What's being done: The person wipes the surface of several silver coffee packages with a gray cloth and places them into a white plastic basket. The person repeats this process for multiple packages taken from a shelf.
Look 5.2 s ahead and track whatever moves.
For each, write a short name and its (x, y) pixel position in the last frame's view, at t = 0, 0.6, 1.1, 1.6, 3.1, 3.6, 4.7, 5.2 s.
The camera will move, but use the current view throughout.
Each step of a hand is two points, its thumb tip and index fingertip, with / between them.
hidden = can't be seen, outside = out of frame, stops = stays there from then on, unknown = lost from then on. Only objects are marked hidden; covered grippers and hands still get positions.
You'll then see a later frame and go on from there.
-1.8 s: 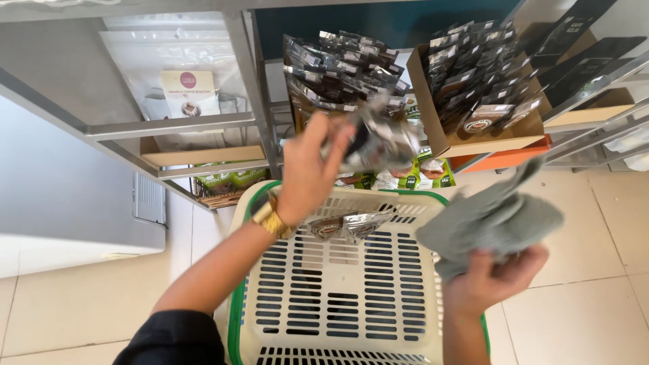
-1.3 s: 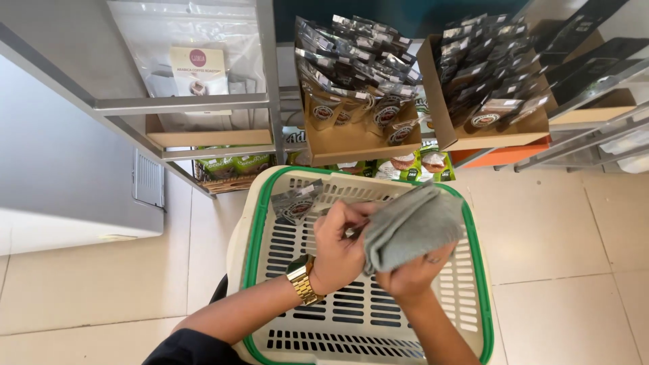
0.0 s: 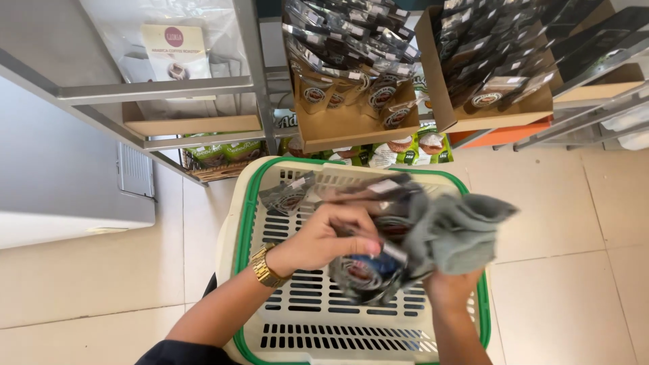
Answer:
gray cloth: (458, 233) (414, 207) (461, 227) (440, 215) (433, 185) (369, 278) (513, 201) (508, 191)
silver coffee package: (365, 272) (348, 290) (370, 279) (358, 239) (381, 253) (351, 220) (291, 207) (283, 212)
silver coffee package: (385, 203) (397, 227) (413, 257) (394, 205) hidden hidden (378, 199) (378, 199)
left hand: (371, 250)/(369, 245) (388, 266)/(385, 259) (394, 271)/(392, 261) (361, 209)/(364, 195) (374, 218)/(389, 225) (328, 180)/(329, 177) (310, 204)/(299, 182) (326, 87)/(335, 73)
right hand: (444, 240)/(466, 213) (444, 239)/(419, 208) (440, 254)/(451, 227) (441, 231)/(442, 211) (422, 213)/(425, 190) (360, 270)/(360, 239) (499, 203)/(535, 175) (475, 196)/(513, 171)

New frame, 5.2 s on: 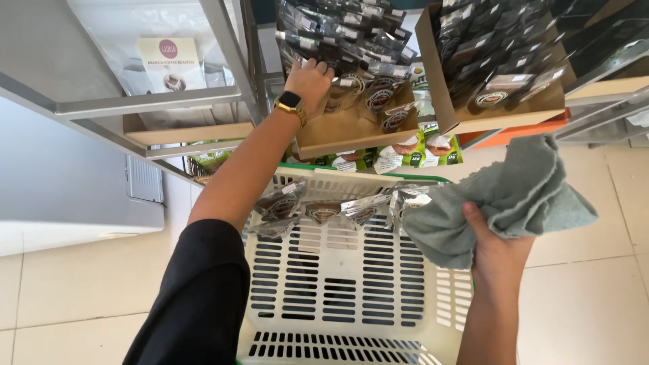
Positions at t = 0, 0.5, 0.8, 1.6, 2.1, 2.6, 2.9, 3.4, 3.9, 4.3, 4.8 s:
gray cloth: (502, 203) (514, 202) (495, 210) (460, 194) (419, 256) (371, 256) (345, 250) (326, 244) (444, 202) (396, 199) (353, 291)
silver coffee package: (322, 89) (334, 101) (353, 88) (358, 220) (320, 189) (339, 212) (333, 195) (322, 175) (302, 177) (344, 230) (369, 246)
silver coffee package: hidden hidden hidden hidden (267, 289) (282, 275) (290, 252) (295, 231) (248, 264) (248, 264) hidden
left hand: (317, 88)/(325, 73) (324, 93)/(323, 85) (310, 93)/(297, 103) (343, 234)/(318, 247) (318, 199)/(287, 214) (327, 223)/(299, 230) (323, 204)/(289, 210) (301, 187)/(279, 183) (272, 174)/(270, 160) (328, 227)/(354, 221) (338, 267)/(331, 251)
right hand: (466, 208)/(509, 180) (486, 206)/(534, 183) (425, 240)/(484, 219) (443, 195)/(480, 188) (364, 235)/(373, 202) (362, 250)/(362, 221) (346, 242)/(345, 224) (334, 238)/(348, 233) (467, 211)/(495, 189) (323, 246)/(337, 200) (351, 271)/(363, 212)

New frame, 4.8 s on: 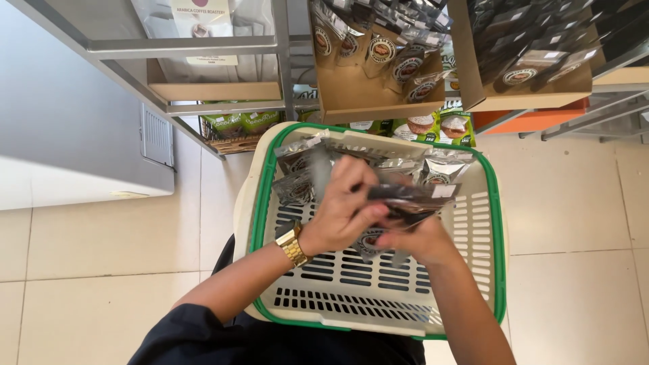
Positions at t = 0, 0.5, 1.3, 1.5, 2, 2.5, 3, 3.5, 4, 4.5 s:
gray cloth: (390, 243) (426, 203) (480, 195) (470, 197) (465, 196) (448, 258) (403, 224) (374, 224) (480, 146) (377, 209)
silver coffee package: (294, 189) hidden hidden hidden hidden (305, 204) (305, 197) stops
silver coffee package: (406, 203) (316, 184) (347, 190) (343, 191) (346, 187) (348, 177) stops
silver coffee package: (423, 89) (423, 89) (423, 89) (423, 89) (423, 89) (423, 89) (423, 89) (418, 67) (441, 157) (380, 194)
left hand: (386, 212)/(375, 201) (301, 171)/(291, 170) (340, 185)/(357, 168) (344, 173)/(362, 157) (355, 179)/(355, 154) (311, 190)/(308, 175) (406, 102)/(401, 89) (423, 80)/(431, 70) (455, 167)/(457, 145) (381, 209)/(381, 213)
right hand: (390, 223)/(401, 171) (482, 172)/(459, 175) (554, 171)/(533, 166) (544, 173)/(519, 169) (531, 169)/(506, 175) (415, 229)/(417, 203) (402, 251)/(400, 196) (400, 236)/(401, 210) (416, 211)/(452, 171) (389, 203)/(399, 170)

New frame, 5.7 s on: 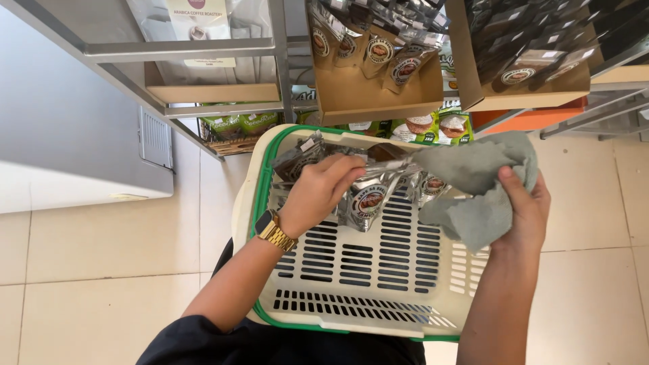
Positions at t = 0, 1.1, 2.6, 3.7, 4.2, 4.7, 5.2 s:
gray cloth: (482, 188) (507, 182) (406, 180) (448, 241) (431, 259) (437, 232) (412, 217)
silver coffee package: (370, 198) (387, 218) (387, 218) (387, 218) (382, 217) (369, 199) (351, 200)
silver coffee package: (405, 70) (413, 64) (378, 181) (388, 188) (401, 204) (399, 212) (392, 193)
left hand: (361, 173)/(360, 164) (414, 72)/(414, 59) (363, 180)/(376, 182) (375, 191)/(357, 163) (377, 200)/(381, 187) (358, 202)/(363, 194) (345, 193)/(351, 182)
right hand: (505, 168)/(511, 153) (540, 173)/(549, 155) (365, 223)/(387, 187) (450, 236)/(447, 225) (399, 219)/(409, 201) (430, 203)/(427, 197) (411, 195)/(414, 182)

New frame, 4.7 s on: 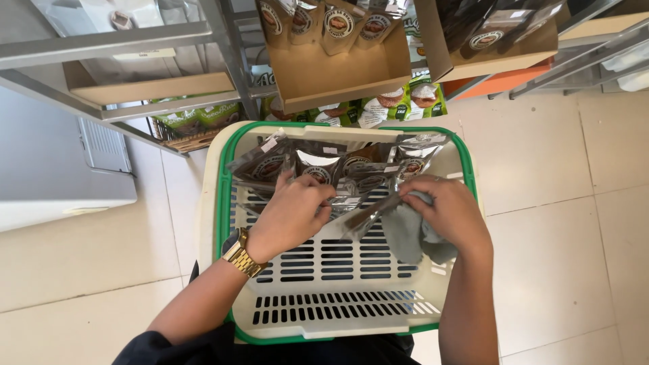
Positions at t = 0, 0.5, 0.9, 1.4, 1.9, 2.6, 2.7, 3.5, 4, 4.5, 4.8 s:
gray cloth: (414, 231) (386, 220) (405, 209) (472, 176) (467, 178) (462, 168) (461, 167) (474, 165) (578, 220) (547, 202) (548, 206)
silver coffee package: (340, 203) (322, 203) (312, 213) (313, 214) (309, 218) (295, 218) stops
silver coffee package: (373, 213) (363, 196) (356, 206) (356, 206) (356, 206) (356, 206) (356, 206) (356, 206) (356, 206) hidden hidden
silver coffee package: hidden hidden hidden hidden hidden (317, 25) (318, 26) (340, 55) (377, 103) (321, 157) (325, 155)
left hand: (327, 209)/(332, 199) (313, 200)/(318, 187) (316, 188)/(314, 182) (314, 206)/(316, 201) (325, 201)/(319, 185) (317, 33)/outside (320, 36)/outside unknown
right hand: (405, 201)/(401, 194) (383, 196)/(385, 182) (431, 182)/(433, 168) (568, 173)/(535, 152) (558, 170)/(528, 151) (526, 170)/(534, 159) (520, 171)/(535, 157) (547, 176)/(556, 166) (636, 293)/(647, 220) (597, 235)/(629, 232) (621, 246)/outside

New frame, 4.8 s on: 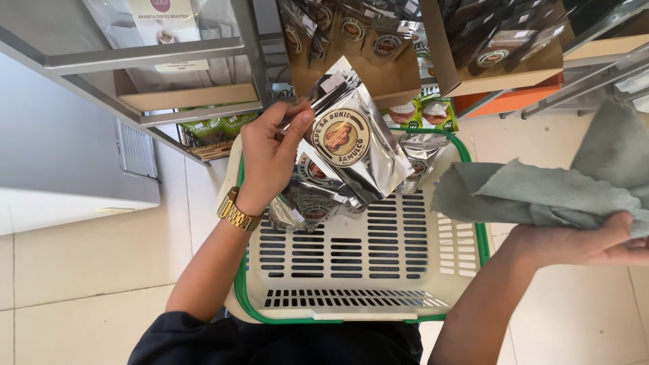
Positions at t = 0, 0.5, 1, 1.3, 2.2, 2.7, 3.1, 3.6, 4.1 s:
gray cloth: (553, 188) (545, 190) (543, 190) (542, 191) (368, 185) (415, 169) (397, 248) (411, 241) (425, 229)
silver coffee package: (348, 137) (353, 139) (356, 142) (351, 140) (340, 187) (388, 180) (382, 201) (385, 190) (378, 182)
silver coffee package: (319, 172) (324, 177) (325, 179) (323, 178) hidden hidden (337, 225) (334, 218) (328, 214)
left hand: (309, 114)/(309, 110) (315, 118)/(312, 120) (318, 121)/(306, 132) (316, 119)/(305, 131) (350, 188)/(351, 175) (366, 186)/(363, 181) (363, 183)/(361, 178) (361, 180)/(354, 171) (349, 161)/(336, 167)
right hand: (621, 218)/outside (627, 224)/outside (630, 223)/(634, 218) (629, 222)/(632, 216) (367, 218)/(361, 195) (404, 192)/(406, 157) (395, 220)/(407, 164) (430, 196)/(432, 178) (419, 220)/(430, 176)

